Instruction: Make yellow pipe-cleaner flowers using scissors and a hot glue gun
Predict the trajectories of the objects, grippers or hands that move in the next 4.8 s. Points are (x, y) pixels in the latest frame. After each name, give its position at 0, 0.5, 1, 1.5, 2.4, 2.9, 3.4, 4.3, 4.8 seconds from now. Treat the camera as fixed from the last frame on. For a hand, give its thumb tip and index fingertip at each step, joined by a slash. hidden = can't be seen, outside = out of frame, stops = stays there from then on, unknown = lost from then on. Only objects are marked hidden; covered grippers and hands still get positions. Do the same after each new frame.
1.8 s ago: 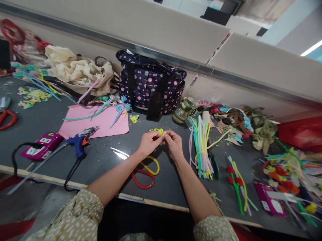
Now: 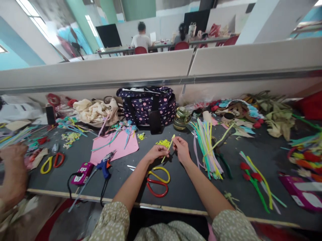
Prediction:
yellow pipe-cleaner stem: (168, 149) (168, 151) (160, 170) (162, 180) (155, 204) (151, 206) (159, 195) (160, 169) (163, 167)
left hand: (169, 152)/(169, 154) (160, 169)/(159, 171) (163, 165)/(164, 167) (165, 175)/(163, 177) (157, 182)/(157, 179) (156, 186)/(154, 186) (161, 176)/(162, 174) (166, 156)/(165, 157) (164, 154)/(166, 155)
right hand: (174, 138)/(174, 141) (174, 139)/(173, 141) (165, 154)/(164, 154) (166, 166)/(165, 165) (153, 190)/(154, 189) (151, 194)/(154, 193) (161, 175)/(160, 169) (164, 152)/(165, 154) (166, 151)/(165, 151)

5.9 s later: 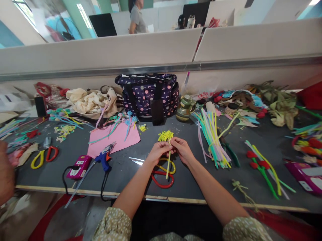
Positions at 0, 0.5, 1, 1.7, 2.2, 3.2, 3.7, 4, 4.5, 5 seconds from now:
yellow pipe-cleaner stem: (169, 161) (168, 161) (162, 158) (159, 158) (160, 153) (160, 153) (161, 151) (162, 160) (166, 183) (158, 159)
blue hot glue gun: (104, 157) (104, 157) (104, 157) (104, 157) (104, 157) (115, 144) (125, 142) (140, 128) (180, 125) (183, 129)
left hand: (173, 146)/(172, 149) (171, 144)/(171, 148) (168, 143)/(168, 145) (165, 141)/(166, 143) (162, 141)/(165, 143) (162, 141)/(164, 144) (162, 138)/(164, 144) unknown
right hand: (171, 141)/(170, 143) (171, 142)/(170, 145) (170, 143)/(167, 139) (173, 140)/(172, 135) (105, 169)/(112, 161) (107, 158)/(111, 156) (116, 151)/(116, 149) (132, 137)/(130, 136) (171, 131)/(169, 126) (177, 134)/(176, 128)

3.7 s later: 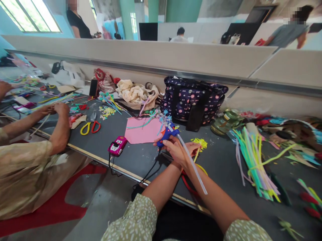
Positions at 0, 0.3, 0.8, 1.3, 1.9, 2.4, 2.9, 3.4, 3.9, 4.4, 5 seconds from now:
yellow pipe-cleaner stem: (197, 154) (199, 164) (206, 186) (207, 160) (198, 156) (199, 149) (198, 146) stops
blue hot glue gun: (168, 134) (188, 125) (233, 134) (229, 140) (232, 142) (220, 145) stops
right hand: (163, 139)/(160, 138) (183, 131)/(177, 130) (224, 137)/(219, 132) (223, 143)/(220, 137) (223, 143)/(221, 141) (213, 147)/(210, 148) (214, 149)/(209, 151) (215, 149)/(211, 152) stops

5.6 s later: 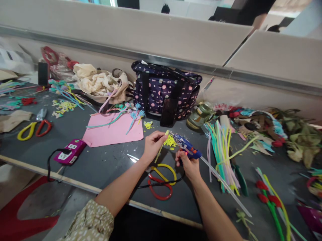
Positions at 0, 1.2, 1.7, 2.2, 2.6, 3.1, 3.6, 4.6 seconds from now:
yellow pipe-cleaner stem: (160, 148) (161, 148) (161, 147) (160, 145) (159, 147) (157, 146) (166, 158) (167, 156)
blue hot glue gun: (187, 147) (186, 147) (185, 146) (190, 141) (184, 142) (174, 144) (192, 143) (191, 144)
left hand: (167, 137)/(168, 137) (168, 137)/(168, 138) (167, 137)/(168, 137) (164, 135)/(164, 135) (166, 135)/(165, 135) (162, 132)/(161, 133) (174, 143)/(172, 144) (177, 145)/(173, 144)
right hand: (180, 151)/(179, 156) (179, 151)/(178, 157) (178, 151)/(177, 159) (183, 146)/(183, 152) (178, 148)/(181, 147) (175, 151)/(175, 148) (180, 145)/(184, 145) (178, 146)/(180, 146)

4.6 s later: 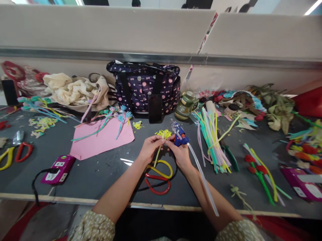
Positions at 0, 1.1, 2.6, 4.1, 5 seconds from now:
yellow pipe-cleaner stem: (158, 153) (155, 151) (157, 143) (162, 144) (160, 143)
blue hot glue gun: (180, 136) (182, 133) (180, 135) (188, 132) (188, 132)
left hand: (166, 140)/(163, 140) (162, 137)/(162, 138) (167, 143)/(165, 145) (168, 142)/(166, 147) (166, 139)/(164, 141)
right hand: (167, 141)/(170, 140) (171, 140)/(175, 139) (169, 142)/(171, 141) (175, 138)/(178, 137) (180, 133)/(180, 133)

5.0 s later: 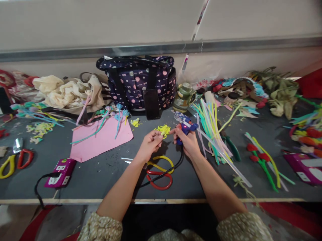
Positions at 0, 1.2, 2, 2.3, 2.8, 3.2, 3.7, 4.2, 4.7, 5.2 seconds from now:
yellow pipe-cleaner stem: (158, 139) (147, 137) stops
blue hot glue gun: (186, 126) (172, 134) (174, 134) (174, 135) (174, 135) (173, 135) (174, 135) (173, 135) (173, 135) (178, 128)
left hand: (164, 135)/(162, 137) (150, 130)/(150, 131) stops
right hand: (177, 128)/(178, 128) (167, 140)/(166, 142) (168, 141)/(168, 144) (167, 141)/(169, 145) (167, 141)/(169, 145) (167, 141)/(169, 146) (167, 142)/(169, 146) (166, 142)/(168, 147) (165, 141)/(168, 146) (170, 134)/(173, 132)

